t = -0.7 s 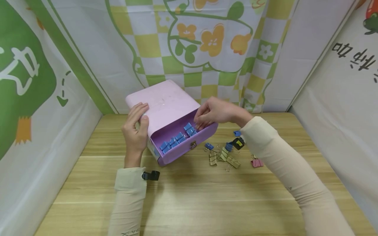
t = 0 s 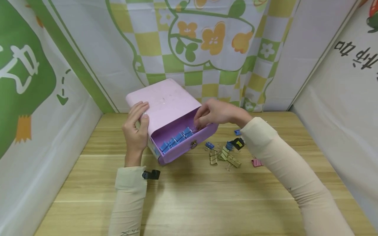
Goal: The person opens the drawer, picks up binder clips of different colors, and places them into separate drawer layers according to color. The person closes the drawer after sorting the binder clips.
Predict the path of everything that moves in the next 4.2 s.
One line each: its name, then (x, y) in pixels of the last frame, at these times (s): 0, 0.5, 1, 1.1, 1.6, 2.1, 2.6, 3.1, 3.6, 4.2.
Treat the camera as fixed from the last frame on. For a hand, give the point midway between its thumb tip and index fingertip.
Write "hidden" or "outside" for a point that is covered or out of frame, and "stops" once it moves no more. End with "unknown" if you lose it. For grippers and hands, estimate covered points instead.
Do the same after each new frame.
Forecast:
blue binder clip: (229, 146) (229, 146) (229, 146) (229, 146) (229, 146) (228, 144) (228, 143) (228, 143) (227, 132) (224, 99)
right hand: (191, 123) (211, 106) (230, 127) (231, 133) (229, 149) (226, 148) (226, 144) (226, 142) (227, 129) (225, 97)

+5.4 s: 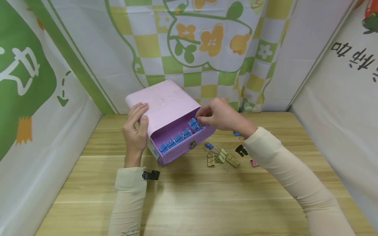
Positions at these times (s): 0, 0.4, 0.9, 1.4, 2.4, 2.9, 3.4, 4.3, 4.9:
blue binder clip: (237, 134) (237, 134) (237, 134) (237, 134) (237, 133) (228, 137) (219, 129) (214, 103) (204, 116)
right hand: (192, 120) (190, 122) (196, 115) (222, 105) (236, 133) (226, 134) (219, 126) (215, 102) (201, 110)

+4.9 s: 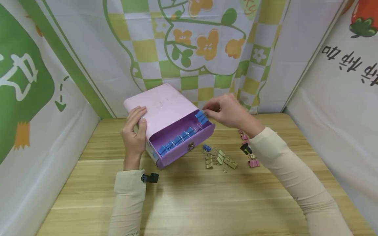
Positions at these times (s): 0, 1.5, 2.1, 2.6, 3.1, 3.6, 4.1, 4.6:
blue binder clip: (201, 118) (196, 128) stops
right hand: (199, 112) (192, 122) (195, 121) (195, 119) (209, 112) (207, 136) (199, 140) (204, 147)

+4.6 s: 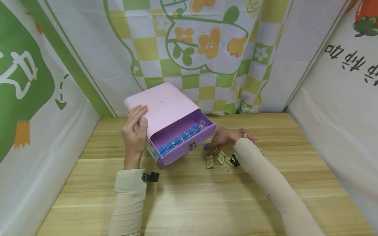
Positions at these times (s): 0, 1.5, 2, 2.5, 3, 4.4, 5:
small blue binder clip: (207, 147) (210, 111) (197, 116) (193, 123) (193, 124) (193, 124) hidden
purple drawer: (185, 138) (185, 138) (185, 138) (185, 138) (185, 138) (185, 138) (180, 131)
right hand: (205, 146) (209, 108) (197, 113) (194, 112) (199, 111) (184, 149) (178, 141)

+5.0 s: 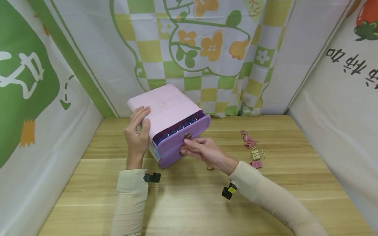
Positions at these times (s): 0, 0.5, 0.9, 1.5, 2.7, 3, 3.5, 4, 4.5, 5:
light blue drawer: hidden (177, 142) (177, 142) (177, 142) (178, 141) (179, 141) (183, 146) (186, 149) stops
right hand: (180, 142) (175, 137) (173, 137) (179, 145) (176, 146) (179, 146) (185, 154) (190, 161) (198, 158) (210, 155)

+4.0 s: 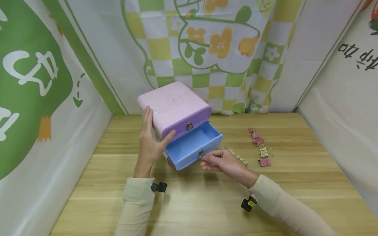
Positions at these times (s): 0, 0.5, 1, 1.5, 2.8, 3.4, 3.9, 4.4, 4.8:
yellow binder clip: (219, 162) (219, 162) (219, 162) (219, 162) (217, 166) (215, 157) (196, 140) (183, 146) (179, 153)
right hand: (198, 157) (207, 155) (218, 153) (221, 155) (216, 161) (213, 151) (197, 134) (183, 139) (177, 146)

